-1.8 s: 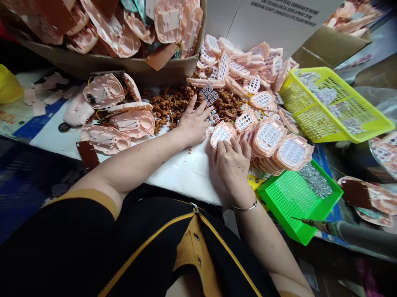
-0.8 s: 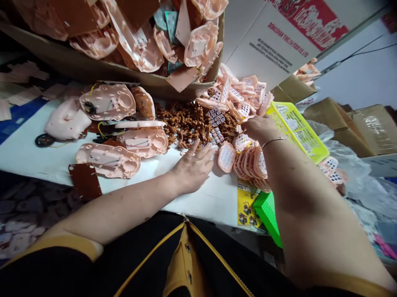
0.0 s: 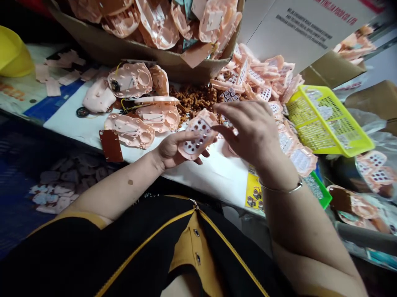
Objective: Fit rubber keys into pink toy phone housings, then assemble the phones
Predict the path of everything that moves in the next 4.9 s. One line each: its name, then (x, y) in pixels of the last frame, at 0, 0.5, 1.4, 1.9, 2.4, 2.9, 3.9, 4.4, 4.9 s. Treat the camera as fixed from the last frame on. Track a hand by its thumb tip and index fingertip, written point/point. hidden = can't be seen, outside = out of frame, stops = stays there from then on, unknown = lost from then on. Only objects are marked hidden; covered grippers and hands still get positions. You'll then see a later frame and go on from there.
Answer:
pink toy phone housing: (198, 135) (183, 141) (181, 145) (182, 144) (196, 152) (194, 151) (192, 150) (192, 153) (191, 154)
rubber keypad sheet: (229, 97) (229, 97) (229, 97) (229, 97) (229, 97) (229, 97) (253, 80) (249, 139) (243, 146)
left hand: (202, 131)/(211, 137) (178, 125)/(196, 133) (173, 128)/(190, 132) (170, 126)/(189, 133) (188, 137)/(205, 144) (186, 137)/(202, 144) (182, 143)/(199, 143) stops
right hand: (216, 126)/(210, 118) (204, 142)/(202, 145) (208, 163)/(210, 159) (206, 171)/(199, 167) (193, 178)/(190, 168) (191, 182)/(191, 168) (249, 85)/(248, 93) (234, 145)/(220, 138) (229, 152)/(217, 151)

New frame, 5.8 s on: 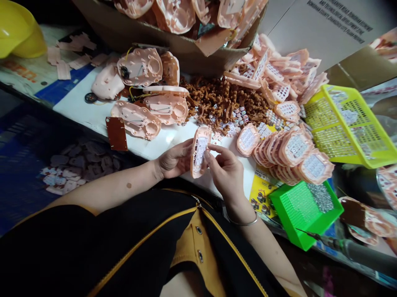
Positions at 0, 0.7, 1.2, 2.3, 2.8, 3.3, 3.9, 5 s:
pink toy phone housing: (200, 152) (244, 131) (251, 137) stops
pink toy phone housing: hidden hidden hidden (209, 142) (194, 146) (196, 142) (195, 149) (197, 147)
rubber keypad sheet: (202, 152) (245, 128) (251, 137) stops
rubber keypad sheet: hidden hidden hidden (241, 116) (241, 116) (243, 114) (211, 141) (196, 147)
left hand: (196, 148)/(207, 145) (193, 135)/(210, 138) (197, 142)/(213, 141) (191, 131)/(212, 142) (184, 124)/(209, 136) (189, 136)/(203, 140) (194, 147)/(202, 139) (189, 139)/(204, 133)
right hand: (206, 154)/(205, 149) (234, 154)/(238, 135) (251, 126)/(253, 122) (217, 159)/(207, 150) (243, 135)/(239, 131) (245, 112)/(248, 112) (214, 148)/(212, 142) (220, 145)/(218, 144)

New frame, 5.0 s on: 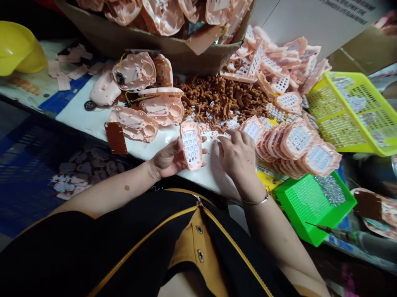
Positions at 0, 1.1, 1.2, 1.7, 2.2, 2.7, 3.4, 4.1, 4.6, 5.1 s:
pink toy phone housing: (192, 145) (190, 143) (192, 143) (193, 145) (195, 146) (258, 130) stops
rubber keypad sheet: (192, 146) (191, 144) (192, 144) (193, 146) (195, 146) (259, 130) (256, 132) stops
left hand: (184, 138)/(201, 131) (186, 134)/(197, 126) (186, 133)/(197, 126) (187, 132)/(206, 138) (185, 133)/(204, 137) (187, 134)/(207, 137) (186, 138)/(204, 139) (181, 140)/(191, 136) (178, 134)/(189, 131) (179, 134)/(190, 129)
right hand: (219, 142)/(217, 141) (218, 154)/(213, 152) (218, 156)/(215, 153) (200, 165)/(193, 162) (198, 171)/(192, 168) (253, 139)/(253, 143) (248, 85)/(246, 91) (208, 150)/(203, 146) (203, 135)/(203, 137) (207, 140)/(204, 137)

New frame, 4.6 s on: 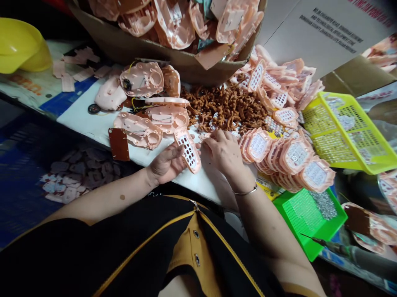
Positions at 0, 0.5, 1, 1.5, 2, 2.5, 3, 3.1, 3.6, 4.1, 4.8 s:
pink toy phone housing: (187, 150) (188, 150) (188, 151) (189, 153) (191, 157) (188, 154) (189, 154) (188, 154) (190, 154) (190, 155) (193, 158)
rubber keypad sheet: hidden hidden hidden hidden hidden hidden hidden (226, 119) (231, 132) (221, 153) (195, 157)
left hand: (186, 146)/(194, 142) (186, 146)/(195, 140) (184, 143)/(193, 141) (183, 143)/(198, 144) (183, 148)/(200, 151) (177, 143)/(197, 144) (177, 146)/(199, 144) (177, 146)/(198, 144) (179, 147)/(198, 144) (182, 147)/(198, 144) (183, 151)/(196, 152)
right hand: (206, 145)/(205, 146) (210, 150)/(206, 147) (213, 145)/(209, 147) (201, 174)/(189, 170) (193, 192)/(188, 174) (208, 160)/(203, 142) (221, 119)/(222, 124) (225, 111)/(226, 114) (242, 127)/(241, 132) (233, 154)/(232, 153) (203, 171)/(197, 168)

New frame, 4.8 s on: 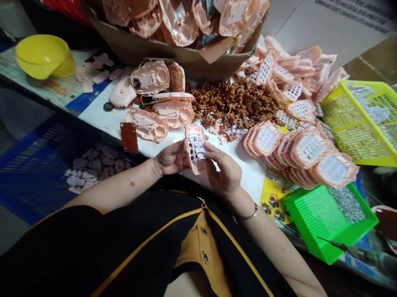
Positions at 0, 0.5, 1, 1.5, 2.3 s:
right hand: (206, 161)/(201, 157) (195, 172)/(196, 160) (193, 175)/(191, 153) (193, 174)/(193, 148) (196, 171)/(193, 157)

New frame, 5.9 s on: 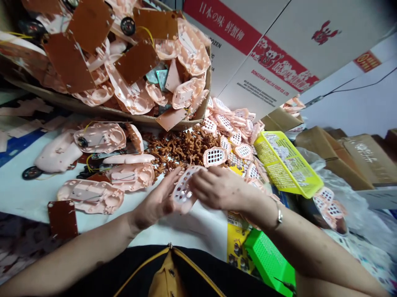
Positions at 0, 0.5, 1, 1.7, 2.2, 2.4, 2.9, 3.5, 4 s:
pink toy phone housing: (187, 186) (179, 196) (175, 194) (173, 197) (155, 212) (154, 215) (154, 216) (157, 211) (163, 212)
pink toy phone housing: hidden hidden (223, 122) (213, 135) (214, 146) stops
left hand: (180, 206)/(181, 168) (178, 199)/(187, 173) (176, 204)/(194, 194) (169, 184)/(189, 188) (146, 200)/(171, 195) (144, 210)/(166, 200) (145, 208)/(166, 200) (151, 206)/(166, 194) (154, 200)/(174, 199)
right hand: (193, 189)/(194, 187) (220, 125)/(227, 117) (236, 128)/(233, 129) (229, 143)/(226, 136) (202, 197)/(201, 192) (188, 198)/(189, 200) (193, 211)/(190, 211) (169, 248)/(154, 239) (183, 242)/(164, 233)

